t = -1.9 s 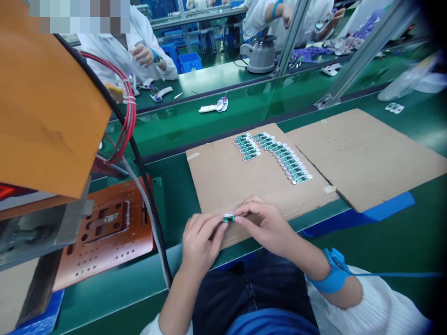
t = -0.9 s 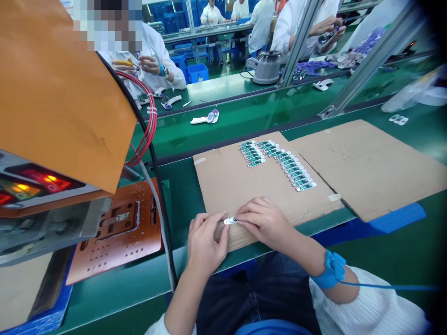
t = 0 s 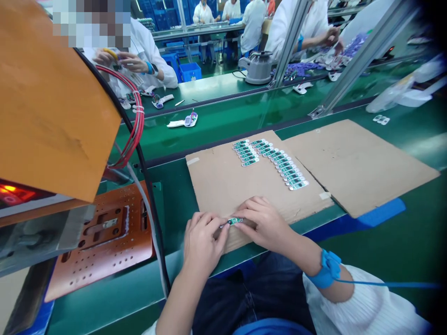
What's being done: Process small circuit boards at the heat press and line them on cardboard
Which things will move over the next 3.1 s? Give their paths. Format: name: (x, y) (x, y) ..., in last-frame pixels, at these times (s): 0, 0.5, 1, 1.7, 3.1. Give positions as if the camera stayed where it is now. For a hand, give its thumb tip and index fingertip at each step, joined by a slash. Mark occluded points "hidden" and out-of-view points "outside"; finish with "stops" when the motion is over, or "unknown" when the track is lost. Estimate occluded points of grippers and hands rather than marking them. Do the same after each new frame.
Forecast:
small green and white circuit board: (235, 221) (233, 221) (227, 217) (221, 211) (222, 213)
left hand: (226, 224)/(228, 224) (230, 225)/(226, 228) (215, 209)/(222, 227) (215, 203)/(225, 221) (215, 204)/(223, 224)
right hand: (236, 222)/(231, 219) (239, 221)/(239, 220) (235, 209)/(237, 225) (226, 204)/(232, 223) (226, 205)/(230, 224)

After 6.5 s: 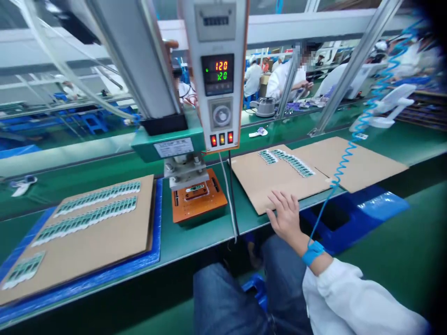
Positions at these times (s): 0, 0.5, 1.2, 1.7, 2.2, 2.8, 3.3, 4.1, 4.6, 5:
small green and white circuit board: (196, 188) hidden hidden hidden hidden hidden (229, 215) stops
right hand: (267, 209)/(267, 197) (257, 216)/(255, 202) (231, 187)/(232, 202) (230, 188)/(234, 203) (232, 198)/(231, 213) (237, 200)/(230, 210) (230, 204)/(234, 221) (230, 203)/(235, 219) (231, 202)/(234, 218) (233, 199)/(232, 217)

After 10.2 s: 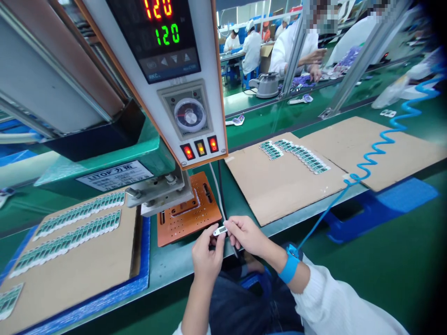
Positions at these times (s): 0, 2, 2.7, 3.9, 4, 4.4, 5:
small green and white circuit board: (221, 230) hidden (16, 301) stops
small green and white circuit board: (322, 170) (326, 167) (314, 198) (209, 240) (207, 240) (204, 241) (208, 239)
right hand: (224, 221)/(231, 237) (332, 171)/(324, 168) (327, 200)/(316, 197) (211, 231)/(220, 247) stops

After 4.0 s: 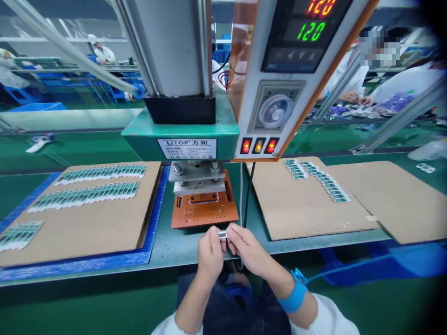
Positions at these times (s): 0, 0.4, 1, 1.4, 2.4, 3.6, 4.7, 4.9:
small green and white circuit board: (223, 234) (220, 235) (224, 234) (225, 235) (230, 235) (228, 235) (202, 199) (201, 198)
left hand: (217, 227)/(223, 248) (214, 228)/(222, 248) (214, 229)/(220, 246) (215, 228)/(221, 245) (217, 228)/(222, 246) (217, 228)/(222, 247) (215, 230)/(227, 237) (216, 230)/(228, 238)
right hand: (227, 228)/(232, 247) (225, 229)/(227, 249) (227, 230)/(230, 249) (226, 231)/(229, 249) (228, 236)/(228, 248) (227, 236)/(227, 248) (211, 194)/(210, 196) (209, 198)/(209, 194)

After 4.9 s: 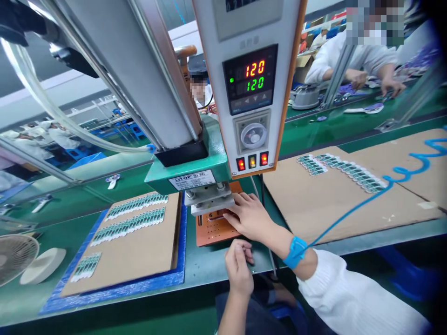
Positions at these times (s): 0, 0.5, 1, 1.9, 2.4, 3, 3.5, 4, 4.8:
small green and white circuit board: (217, 215) hidden hidden hidden hidden hidden hidden (257, 234) (257, 236)
left hand: (237, 243)/(252, 250) (245, 241)/(256, 250) (256, 240)/(258, 256) (258, 245)/(258, 257) (255, 244)/(257, 257) (241, 240)/(255, 251) (216, 222)/(219, 218) (245, 237)/(251, 233) (254, 243)/(249, 233)
right hand: (226, 212)/(225, 209) (271, 214)/(267, 211) (264, 215)/(261, 216) (264, 217)/(260, 223) (262, 220)/(260, 226) (261, 219)/(260, 219) (272, 217)/(271, 228) (271, 228)/(269, 247) (263, 228)/(271, 249)

